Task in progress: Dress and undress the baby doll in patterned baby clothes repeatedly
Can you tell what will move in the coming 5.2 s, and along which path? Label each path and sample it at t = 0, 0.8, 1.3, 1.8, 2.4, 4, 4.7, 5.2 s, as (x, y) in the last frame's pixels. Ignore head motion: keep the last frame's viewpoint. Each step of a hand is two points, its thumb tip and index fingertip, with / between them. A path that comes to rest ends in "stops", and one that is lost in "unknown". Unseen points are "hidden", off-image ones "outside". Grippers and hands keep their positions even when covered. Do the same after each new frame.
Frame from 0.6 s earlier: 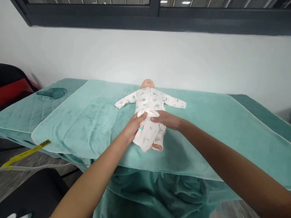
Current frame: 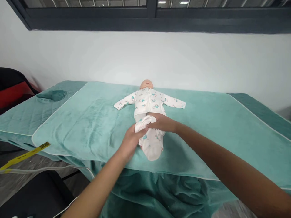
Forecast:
white patterned baby pants: (151, 140) (152, 157) (151, 152) (146, 140) (144, 134) (149, 134) stops
left hand: (149, 127)/(148, 123) (146, 155)/(145, 153) (144, 148)/(144, 144) (138, 131)/(136, 130) (138, 122)/(136, 120) (130, 134)/(132, 134) (146, 110)/(146, 107) (121, 113)/(119, 110)
right hand: (146, 127)/(145, 123) (146, 138)/(149, 139) (148, 137)/(150, 138) (147, 134)/(148, 132) (150, 123)/(150, 123) unknown

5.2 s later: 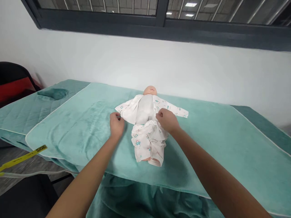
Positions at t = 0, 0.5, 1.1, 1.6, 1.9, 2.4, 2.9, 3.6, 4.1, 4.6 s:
white patterned baby pants: (150, 142) (150, 142) (153, 149) (150, 151) (151, 149) (152, 145) (152, 140) (151, 135) (152, 133) (152, 133)
left hand: (122, 119)/(120, 115) (137, 129)/(136, 130) (143, 146)/(141, 145) (142, 137)/(141, 142) (144, 135)/(147, 131) (147, 130)/(146, 129) (142, 114)/(142, 111) (143, 104)/(145, 104) (143, 104)/(141, 103) (138, 114)/(140, 112)
right hand: (158, 115)/(160, 118) (173, 124)/(172, 123) (164, 134)/(164, 139) (154, 152)/(154, 148) (159, 138)/(162, 137) (160, 126)/(156, 118) (158, 114)/(156, 110) (156, 107)/(155, 101) (157, 104)/(158, 100) (159, 103)/(160, 104)

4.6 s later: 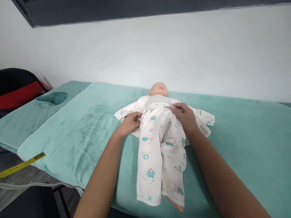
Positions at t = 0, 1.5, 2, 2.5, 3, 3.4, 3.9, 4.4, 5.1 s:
white patterned baby pants: (161, 150) (160, 150) (169, 152) (166, 152) (159, 150) (160, 150) (160, 147) stops
left hand: (142, 124)/(144, 119) (142, 117)/(140, 115) (148, 117)/(151, 118) (146, 115)/(145, 116) (146, 113)/(146, 108) (156, 111)/(156, 106) (153, 104)/(154, 104) (147, 98)/(145, 106) (138, 117)/(141, 117)
right hand: (171, 108)/(172, 108) (173, 119)/(176, 120) (179, 115)/(177, 118) (173, 116)/(176, 116) (176, 114)/(177, 113) (171, 105)/(172, 109) (165, 103)/(167, 107) (163, 96)/(168, 102) (173, 114)/(173, 116)

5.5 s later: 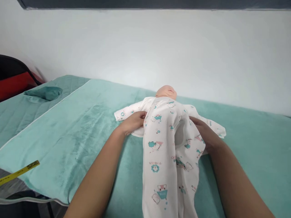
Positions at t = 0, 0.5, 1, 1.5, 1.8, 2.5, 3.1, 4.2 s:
white patterned baby pants: (169, 155) (167, 155) (171, 154) (168, 154) (167, 154) (165, 153) (167, 153) (162, 151)
left hand: (149, 125)/(152, 122) (153, 122)/(157, 121) (153, 119)/(155, 118) (154, 122)/(157, 116) (156, 124)/(158, 117) unknown
right hand: (182, 127)/(178, 120) (182, 124)/(178, 122) (185, 122)/(182, 121) (181, 129)/(176, 122) (180, 130)/(175, 121) (177, 126)/(174, 123) (180, 121)/(177, 121) (175, 107)/(174, 106)

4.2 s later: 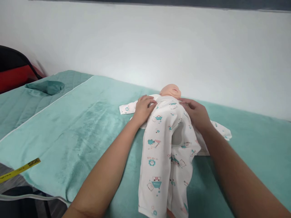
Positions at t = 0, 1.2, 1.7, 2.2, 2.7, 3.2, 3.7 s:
white patterned baby pants: (166, 151) (163, 144) (165, 154) (164, 159) (165, 160) (166, 168) (168, 176)
baby doll: (170, 110) (168, 117) stops
left hand: (156, 104)/(157, 105) (150, 111)/(154, 103) (128, 184)/(139, 168) (144, 215)/(143, 187) (143, 217)/(142, 208) outside outside
right hand: (182, 106)/(181, 105) (174, 196)/(168, 186) (155, 213)/(149, 211) outside outside outside outside

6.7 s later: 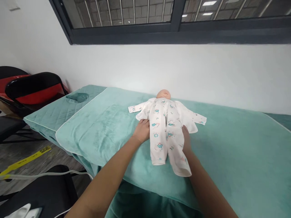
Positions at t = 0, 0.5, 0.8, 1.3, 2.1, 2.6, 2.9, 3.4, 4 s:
white patterned baby pants: (166, 133) (165, 136) (165, 139) stops
white patterned baby shirt: (167, 114) (167, 114) (167, 114) (166, 118) (162, 113) (162, 113) (164, 118) stops
left hand: (152, 129)/(152, 130) (149, 133)/(149, 134) (149, 133)/(150, 134) (140, 118)/(138, 117) (139, 118)/(141, 114) (169, 123)/(175, 125) (157, 99)/(155, 100) (164, 97)/(165, 99) (164, 96)/(165, 96)

